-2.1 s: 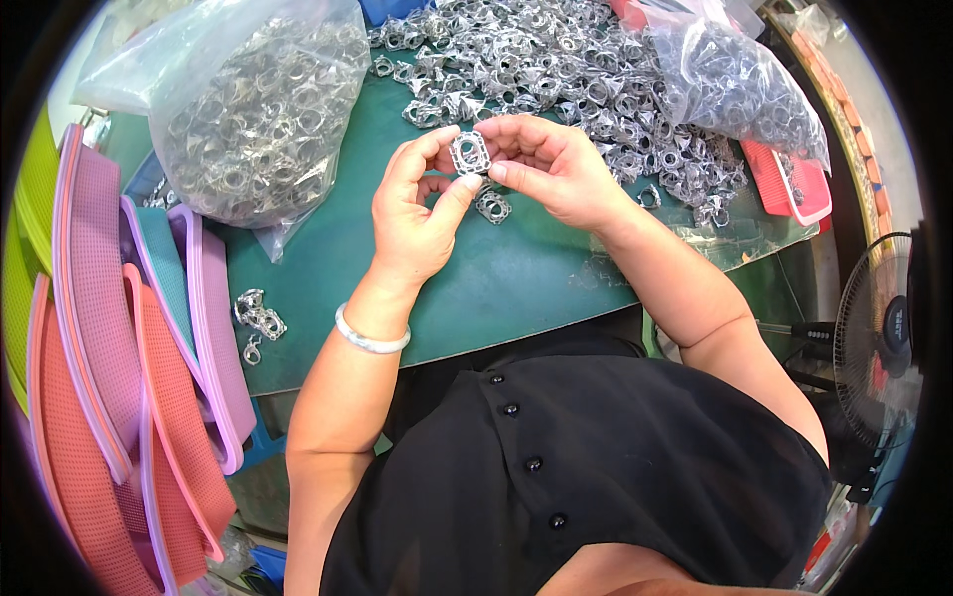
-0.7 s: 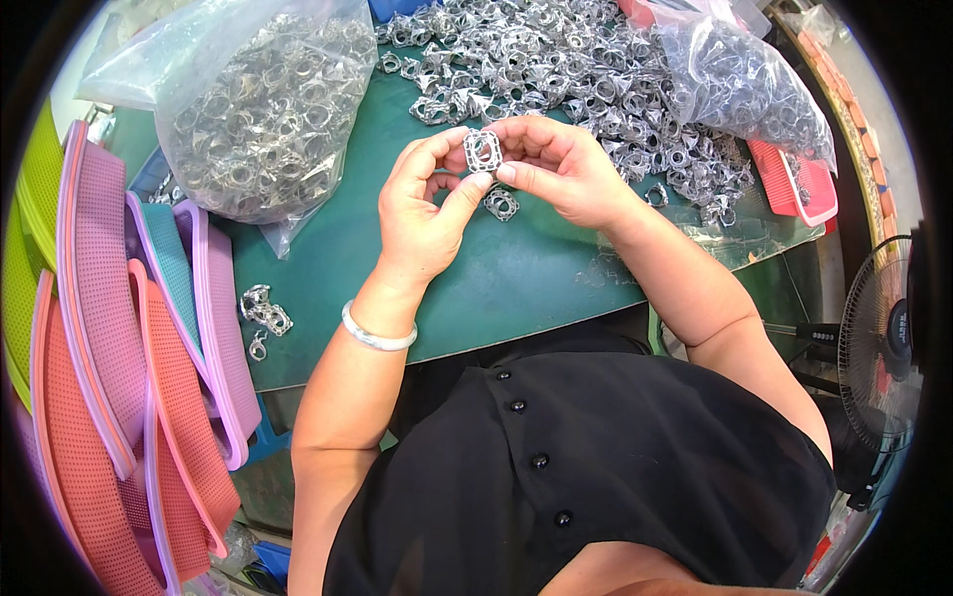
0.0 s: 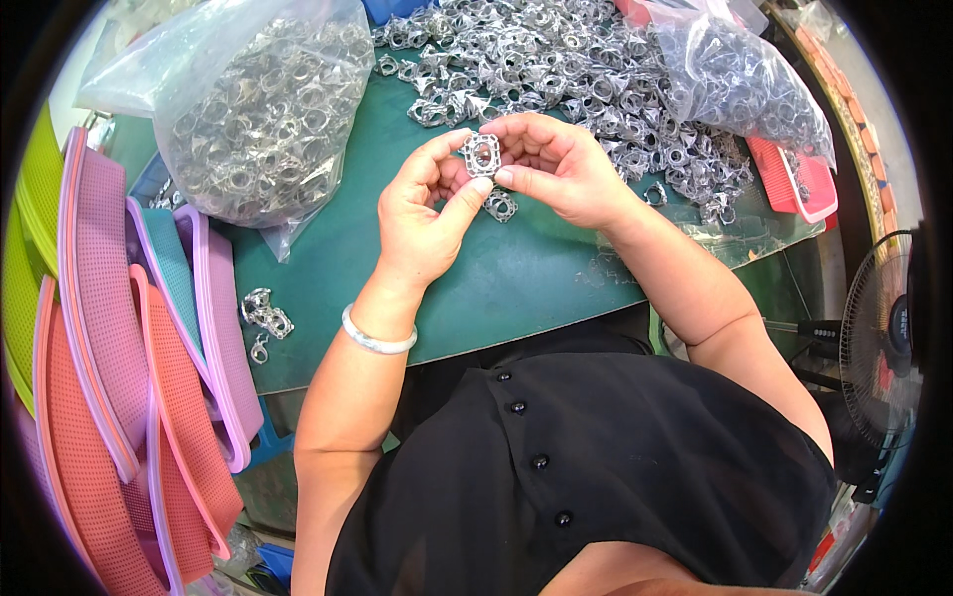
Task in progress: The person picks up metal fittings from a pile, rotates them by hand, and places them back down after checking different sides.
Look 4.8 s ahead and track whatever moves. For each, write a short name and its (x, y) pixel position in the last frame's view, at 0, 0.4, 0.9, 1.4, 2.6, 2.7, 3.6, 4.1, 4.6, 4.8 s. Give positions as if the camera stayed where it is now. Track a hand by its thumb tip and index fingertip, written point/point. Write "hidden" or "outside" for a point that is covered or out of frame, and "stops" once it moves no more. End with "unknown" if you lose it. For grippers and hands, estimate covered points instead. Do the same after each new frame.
silver metal fitting: (481, 155) (481, 168) (483, 163) (437, 175) hidden hidden hidden hidden (439, 196) (439, 197)
left hand: (485, 181)/(467, 135) (478, 171)/(465, 136) (484, 179)/(465, 132) (435, 167)/(439, 135) (446, 157)/(449, 160) (455, 157)/(457, 160) (444, 155)/(449, 150) (484, 178)/(476, 145) (488, 186)/(470, 146) (489, 189)/(473, 147)
right hand: (500, 174)/(485, 136) (502, 181)/(484, 127) (511, 169)/(491, 110) (517, 198)/(503, 184) outside/(464, 4) outside (505, 193)/(481, 169) (501, 182)/(481, 139) (509, 184)/(486, 135) (505, 182)/(488, 139)

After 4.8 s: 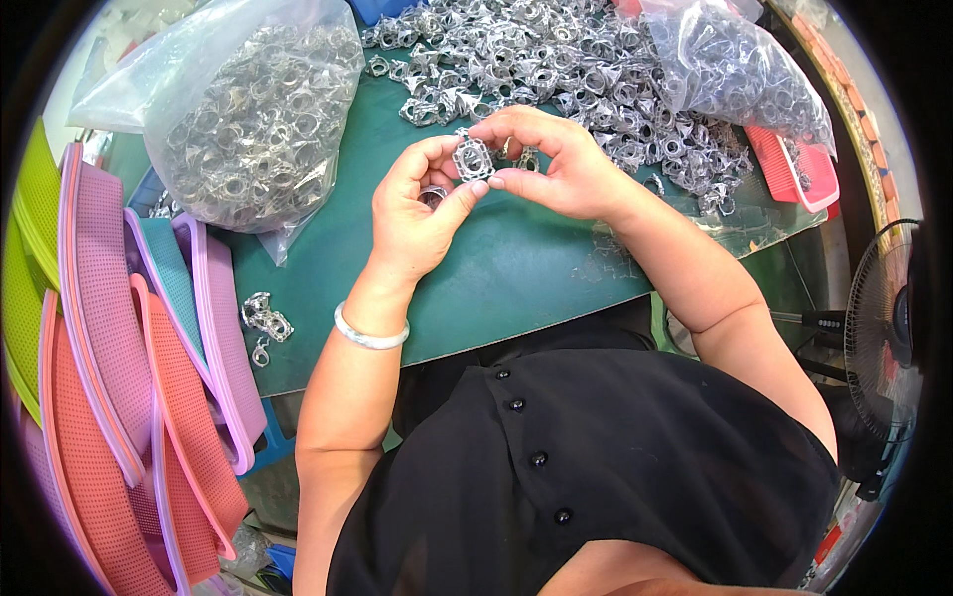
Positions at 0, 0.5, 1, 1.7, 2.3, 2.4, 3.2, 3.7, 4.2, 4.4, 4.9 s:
silver metal fitting: (472, 159) (474, 159) (445, 17) hidden hidden hidden hidden hidden hidden hidden hidden
silver metal fitting: hidden hidden hidden hidden hidden hidden (476, 158) (479, 156) (467, 152) (473, 151) (455, 149)
left hand: (482, 187)/(464, 145) (481, 188)/(461, 140) (466, 176)/(452, 148) (449, 162)/(442, 148) (461, 172)/(457, 148) (460, 172)/(463, 149) (444, 162)/(444, 151) (449, 163)/(449, 152) (449, 171)/(451, 148) (459, 172)/(461, 147) (438, 153)/(445, 139)
right hand: (497, 179)/(478, 137) (501, 178)/(477, 137) (444, 32)/(444, 20) (498, 142)/(484, 112) (494, 172)/(484, 133) (491, 175)/(481, 137) outside (503, 167)/(480, 141) (492, 165)/(474, 138) (490, 170)/(476, 140) (484, 176)/(475, 142)

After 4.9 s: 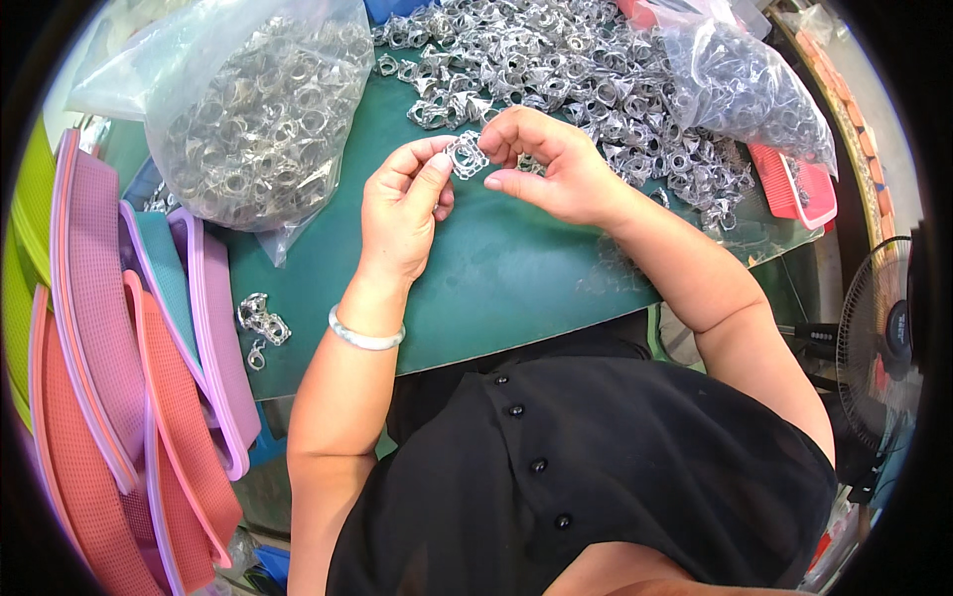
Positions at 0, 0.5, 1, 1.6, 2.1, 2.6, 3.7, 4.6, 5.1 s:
silver metal fitting: (466, 155) (472, 162) (473, 166) (476, 162) (473, 162) (470, 152) hidden (452, 193) (448, 191)
silver metal fitting: hidden hidden hidden hidden hidden hidden (508, 173) (485, 162) (478, 156)
left hand: (448, 158)/(456, 144) (450, 160)/(461, 145) (448, 160)/(465, 146) (449, 163)/(467, 147) (453, 159)/(472, 157) (465, 164)/(467, 139) (475, 186)/(478, 164) (489, 187)/(485, 155) (490, 181)/(483, 158)
right hand: (493, 184)/(487, 149) (496, 182)/(472, 128) (495, 183)/(477, 147) (498, 182)/(481, 144) (500, 181)/(483, 144) (506, 161)/(488, 122) (528, 173)/(526, 165) (518, 150)/(493, 136) (512, 174)/(485, 134)

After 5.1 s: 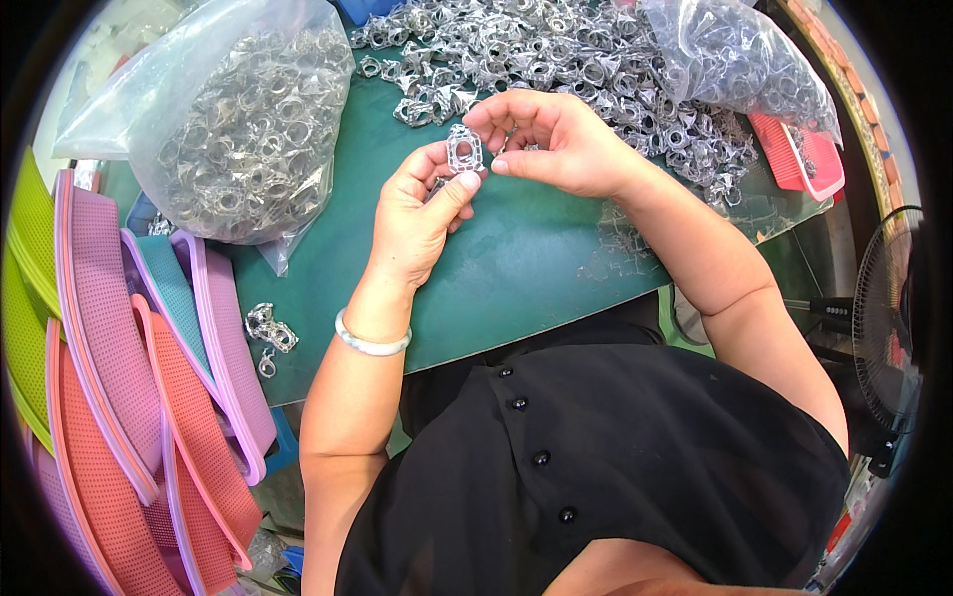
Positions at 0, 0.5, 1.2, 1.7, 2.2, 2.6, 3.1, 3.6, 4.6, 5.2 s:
silver metal fitting: hidden hidden hidden hidden hidden hidden hidden (423, 218) (441, 225) (440, 224)
silver metal fitting: (465, 150) (462, 149) (466, 149) (467, 147) (466, 151) (463, 155) (466, 155) (433, 162) hidden hidden
silver metal fitting: hidden hidden hidden hidden hidden hidden hidden (507, 144) (466, 151) (466, 150)
left hand: (478, 174)/(471, 151) (474, 172)/(468, 153) (476, 176)/(467, 146) (473, 175)/(465, 147) (463, 167)/(475, 178) (462, 167)/(469, 165) (473, 179)/(460, 142) (410, 163)/(433, 130) (452, 164)/(457, 171) unknown
right hand: (500, 166)/(469, 127) (493, 171)/(465, 123) (492, 168)/(466, 134) (497, 165)/(466, 129) (498, 165)/(468, 133) (497, 167)/(468, 137) (513, 117)/(493, 100) (513, 156)/(501, 126) (492, 170)/(458, 133) (493, 171)/(458, 131)

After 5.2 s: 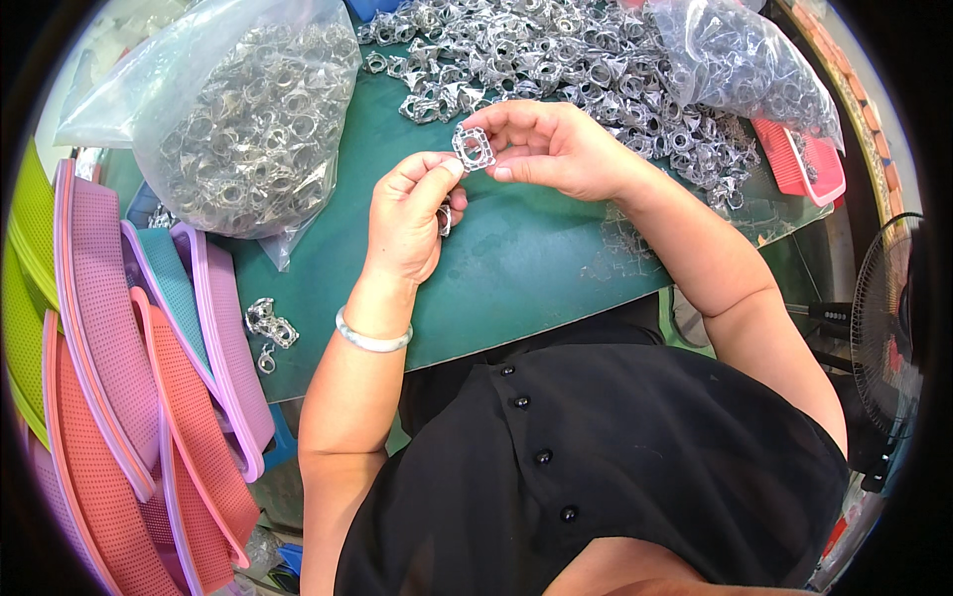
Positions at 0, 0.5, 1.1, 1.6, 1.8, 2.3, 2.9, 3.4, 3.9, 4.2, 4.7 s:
silver metal fitting: (472, 148) (474, 148) (476, 148) (474, 154) (472, 150) (465, 166) (454, 170) hidden hidden hidden hidden
silver metal fitting: hidden hidden hidden hidden hidden hidden hidden hidden (532, 151) (519, 147) (498, 142)
right hand: (499, 169)/(464, 128) (499, 166)/(466, 127) (501, 168)/(472, 134) (506, 166)/(471, 139) (505, 165)/(468, 138) (507, 159)/(462, 115) (508, 141)/(482, 107) (505, 143)/(482, 113) (540, 84)/(518, 77) (535, 86)/(516, 80) (539, 132)/(495, 116)

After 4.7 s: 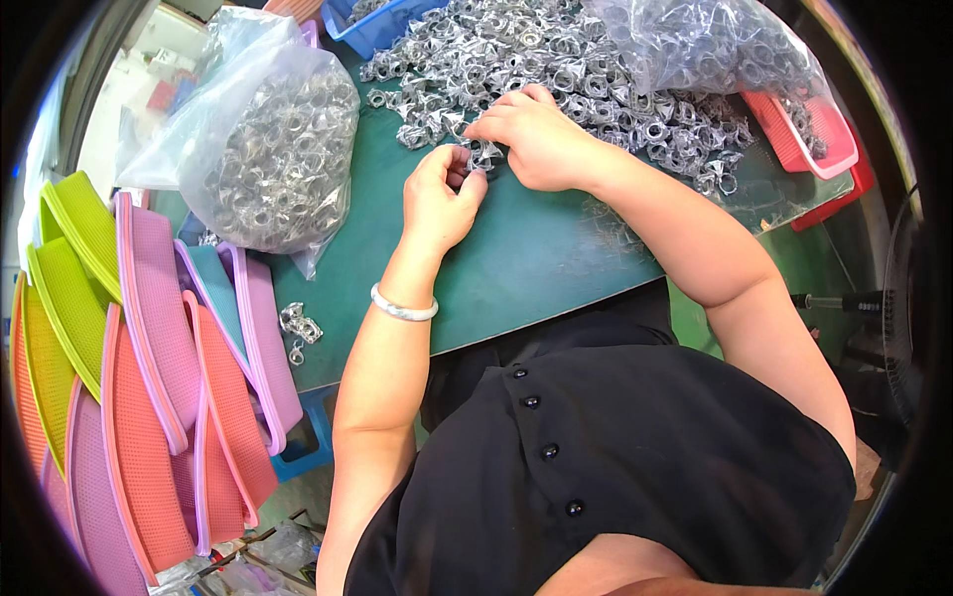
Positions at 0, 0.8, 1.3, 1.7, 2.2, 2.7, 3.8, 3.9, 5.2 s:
left hand: (480, 174)/(468, 161) (452, 165)/(460, 155) (447, 165)/(455, 152) (450, 169)/(462, 149) (453, 168)/(464, 146) (459, 164)/(469, 149) (471, 168)/(478, 166) stops
right hand: (518, 143)/(477, 134) (490, 164)/(471, 137) (484, 151)/(464, 121) (483, 150)/(465, 129) (488, 156)/(463, 135) (495, 156)/(465, 138) (496, 159)/(467, 148) (496, 159)/(465, 147) (484, 138)/(470, 139)

